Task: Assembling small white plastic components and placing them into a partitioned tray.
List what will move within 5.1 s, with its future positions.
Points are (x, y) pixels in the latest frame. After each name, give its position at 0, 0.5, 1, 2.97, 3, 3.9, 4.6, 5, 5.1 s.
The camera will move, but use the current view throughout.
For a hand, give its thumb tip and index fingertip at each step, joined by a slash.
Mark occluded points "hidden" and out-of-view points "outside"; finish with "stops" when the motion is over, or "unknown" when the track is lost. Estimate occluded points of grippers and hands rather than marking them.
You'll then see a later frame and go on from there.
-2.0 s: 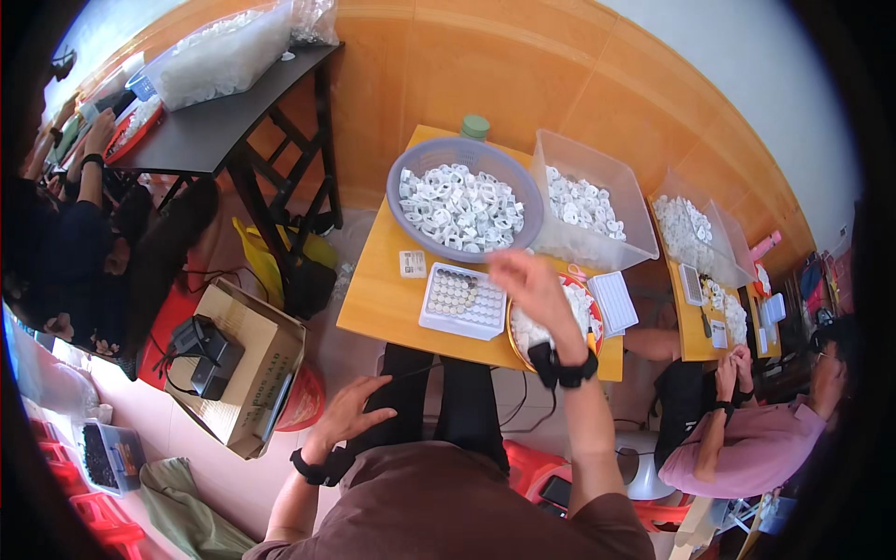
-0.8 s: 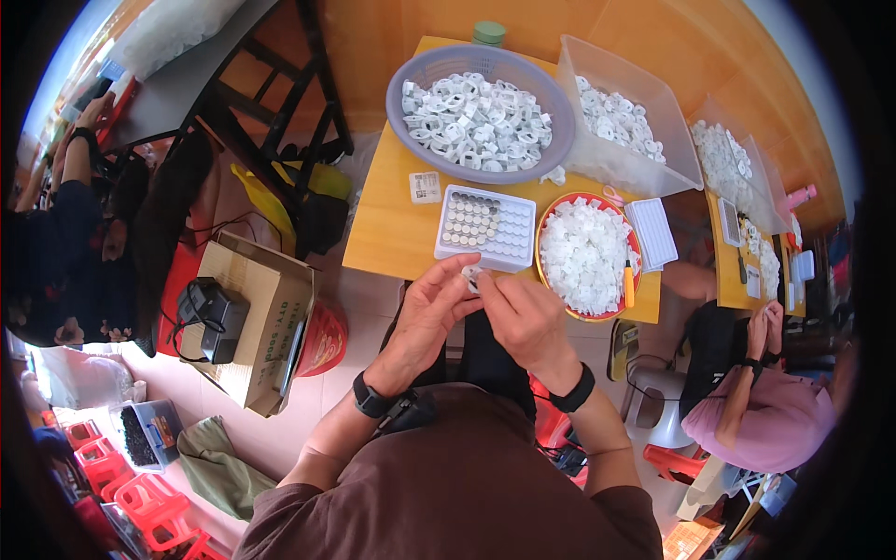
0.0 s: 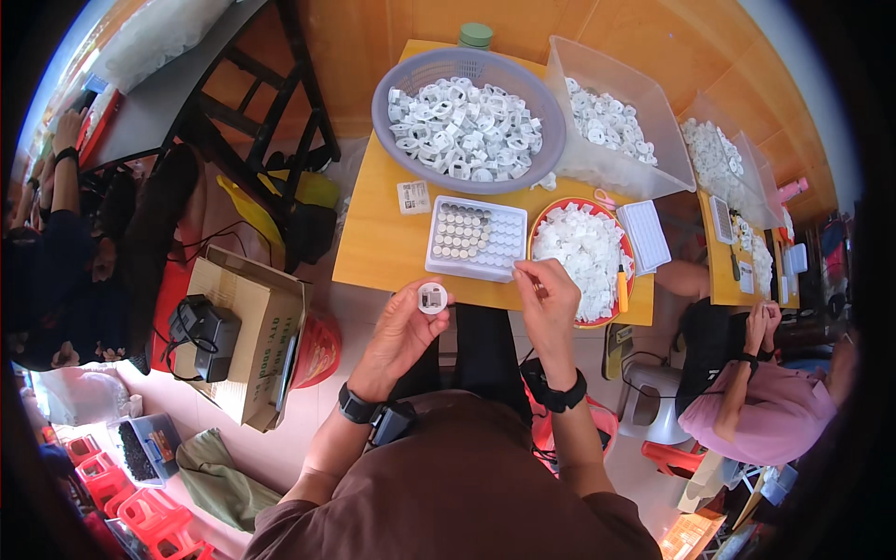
round white plastic housing: (433, 298) (435, 297) (446, 298) (454, 301) (453, 300) (458, 306) (462, 308) (473, 314) (480, 318)
left hand: (406, 290)/(437, 279) (413, 289)/(439, 280) (425, 289)/(452, 279) (435, 292)/(457, 286) (436, 292)/(457, 286) (448, 299)/(464, 290) (455, 297)/(471, 288) (466, 305)/(479, 298) (470, 310)/(485, 304)
right hand: (520, 273)/(521, 267) (495, 250)/(497, 245) (489, 251)/(489, 242) (497, 245)/(496, 240) (498, 247)/(496, 242) (473, 317)/(470, 304) (478, 310)/(477, 299) (480, 311)/(487, 308) (486, 316)/(492, 313)

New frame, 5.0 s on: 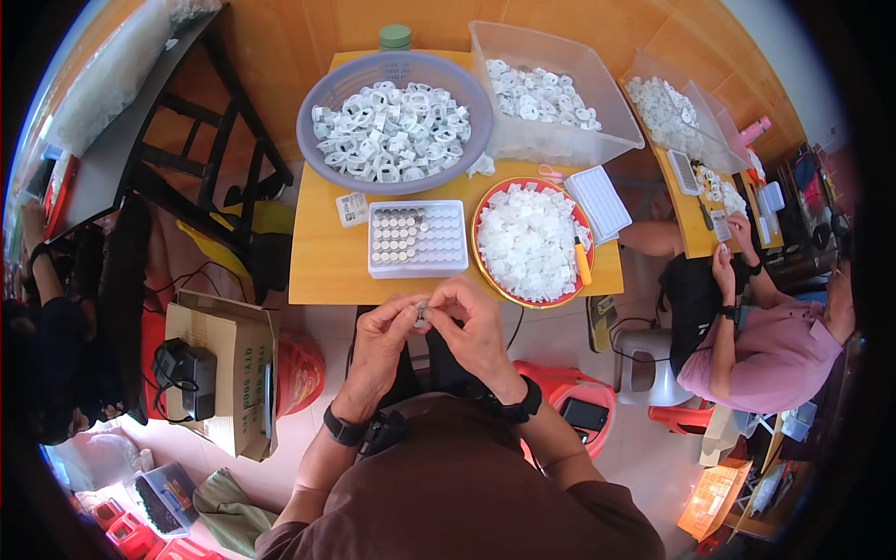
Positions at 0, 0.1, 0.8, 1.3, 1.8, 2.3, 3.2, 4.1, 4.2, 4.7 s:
round white plastic housing: (421, 315) (430, 318) (428, 324) (433, 327) (434, 327) (432, 331) (426, 329) (436, 323) (438, 322) (429, 319)
small white plastic cover: hidden hidden hidden hidden (499, 282) (452, 310) (427, 326) hidden hidden hidden
left hand: (411, 307)/(426, 297) (417, 312)/(432, 302) (412, 315)/(430, 308) (418, 318)/(436, 312) (419, 321)/(439, 314) (418, 321)/(439, 314) (414, 315)/(432, 307) (427, 323)/(437, 311) (429, 321)/(439, 310) (427, 320)/(431, 309)
right hand: (428, 311)/(433, 306) (435, 315)/(440, 311) (525, 276)/(526, 269) (531, 272)/(530, 254) (505, 284)/(495, 271) (465, 312)/(452, 302) (440, 329)/(435, 320) (442, 324)/(444, 315) (448, 320)/(450, 310) (435, 317)/(437, 312)

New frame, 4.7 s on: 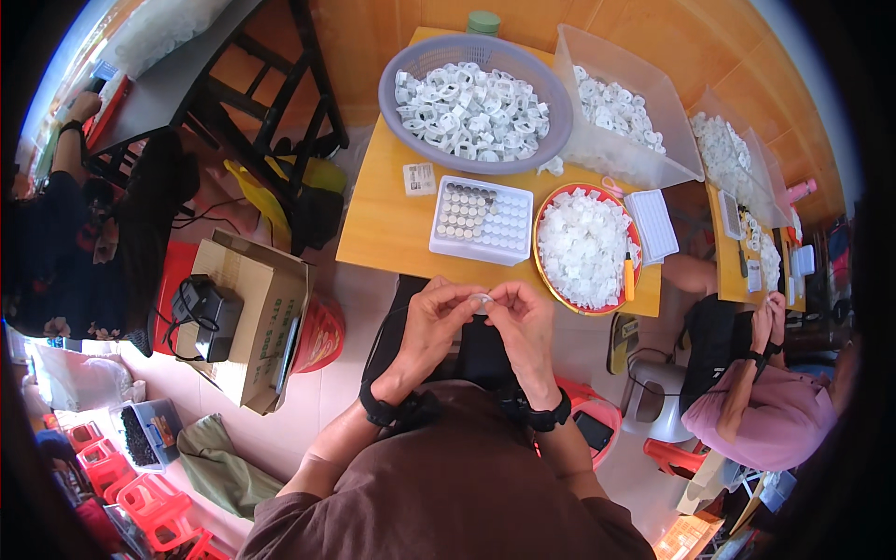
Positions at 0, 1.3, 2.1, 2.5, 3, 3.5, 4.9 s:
round white plastic housing: (480, 302) (481, 297) (486, 294) (484, 290) (467, 289) (620, 134) hidden
left hand: (479, 303)/(484, 293) (472, 309)/(477, 281) (473, 306)/(483, 279) (473, 301)/(478, 275) (458, 294)/(469, 278) (449, 274)/(463, 256) (441, 254)/(466, 239)
right hand: (486, 301)/(490, 297) (492, 302)/(493, 292) (493, 302)/(495, 294) (491, 299)/(493, 291) (476, 298)/(482, 291) (630, 159)/(629, 149) (496, 268)/(482, 259)

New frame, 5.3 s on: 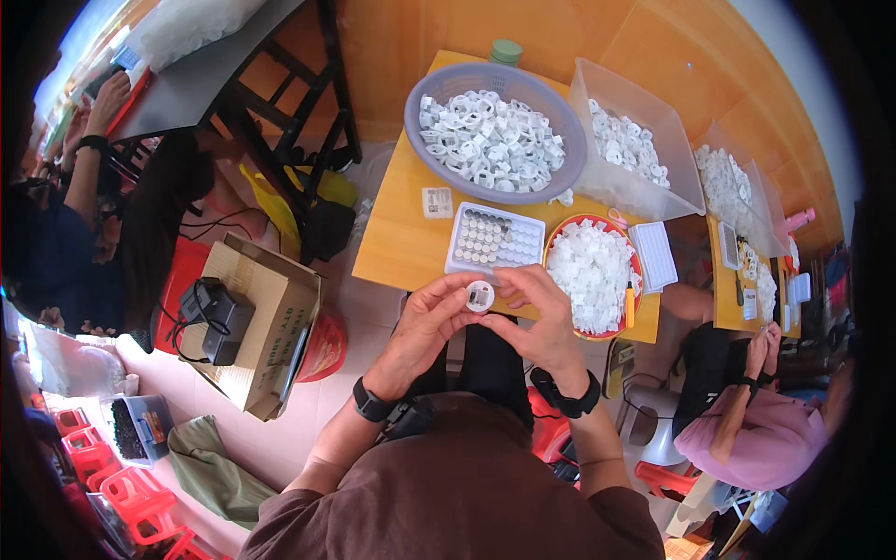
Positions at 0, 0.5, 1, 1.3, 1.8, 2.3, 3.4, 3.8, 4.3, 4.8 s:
round white plastic housing: (479, 295) (467, 312) (460, 303) (463, 297) (471, 303) (472, 307) (460, 302) (461, 304) (473, 308) (471, 311)
left hand: (463, 291)/(479, 276) (451, 303)/(463, 296) (443, 295)/(456, 289) (447, 289)/(457, 283) (460, 297)/(468, 288) (462, 301)/(469, 294) (444, 296)/(455, 290) (445, 297)/(456, 291) (461, 300)/(470, 295) (463, 303)/(469, 299)
right hand: (490, 315)/(496, 278) (498, 296)/(504, 274) (510, 240)/(513, 235) (494, 282)/(495, 274) (488, 307)/(488, 298) (484, 312)/(483, 305) (517, 224)/(515, 219) (518, 232)/(516, 227) (491, 310)/(492, 306) (485, 320)/(480, 314)

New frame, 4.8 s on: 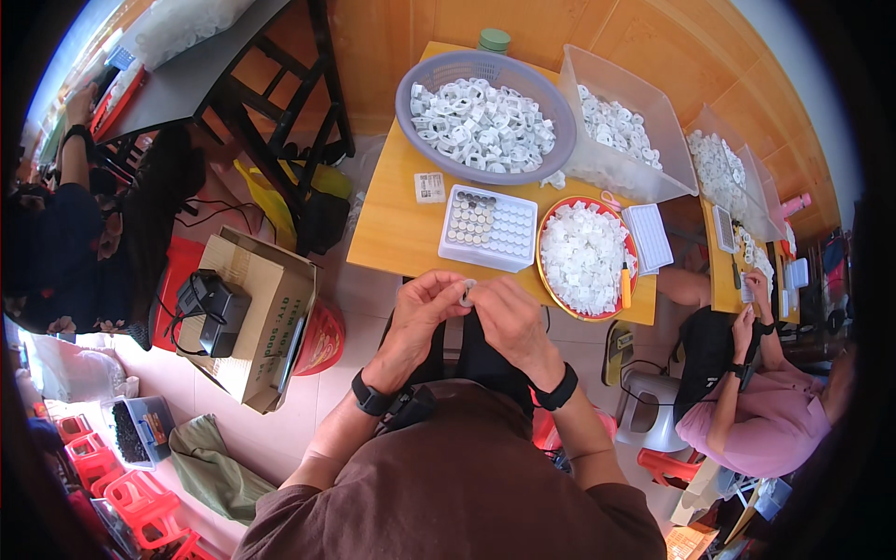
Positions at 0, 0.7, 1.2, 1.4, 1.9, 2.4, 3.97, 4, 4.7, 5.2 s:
round white plastic housing: (466, 293) (475, 298) (488, 303) (492, 305) (497, 309) (498, 309) (484, 300) stops
small white plastic cover: hidden hidden hidden hidden hidden hidden (503, 298) (497, 299) (477, 306) hidden
left hand: (459, 285)/(465, 281) (468, 289)/(475, 286) (484, 292)/(490, 290) (486, 294)/(493, 292) (490, 299)/(497, 296) (487, 295)/(494, 294) (471, 288)/(480, 286) (471, 289)/(480, 286) (468, 291)/(477, 287) (477, 295)/(484, 288)
right hand: (481, 301)/(476, 295) (484, 301)/(486, 294) (499, 306)/(501, 299) (500, 305)/(504, 300) (498, 307)/(505, 299) (587, 264)/(594, 253) (516, 291)/(512, 286) (508, 295)/(505, 289) (488, 304)/(489, 296) (492, 305)/(493, 295)

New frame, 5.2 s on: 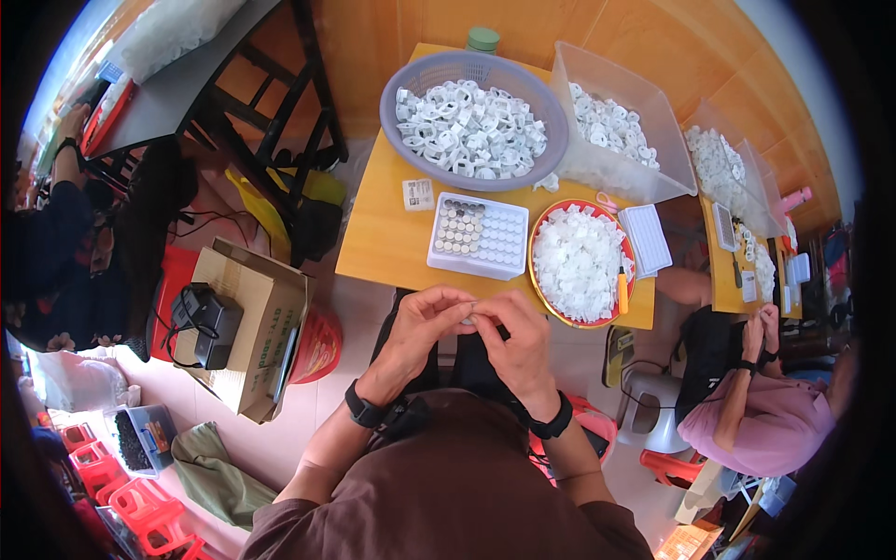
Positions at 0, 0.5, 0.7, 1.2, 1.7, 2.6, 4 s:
round white plastic housing: (468, 316) (481, 308) (477, 310) (475, 317) (479, 303) (473, 308) (482, 305)

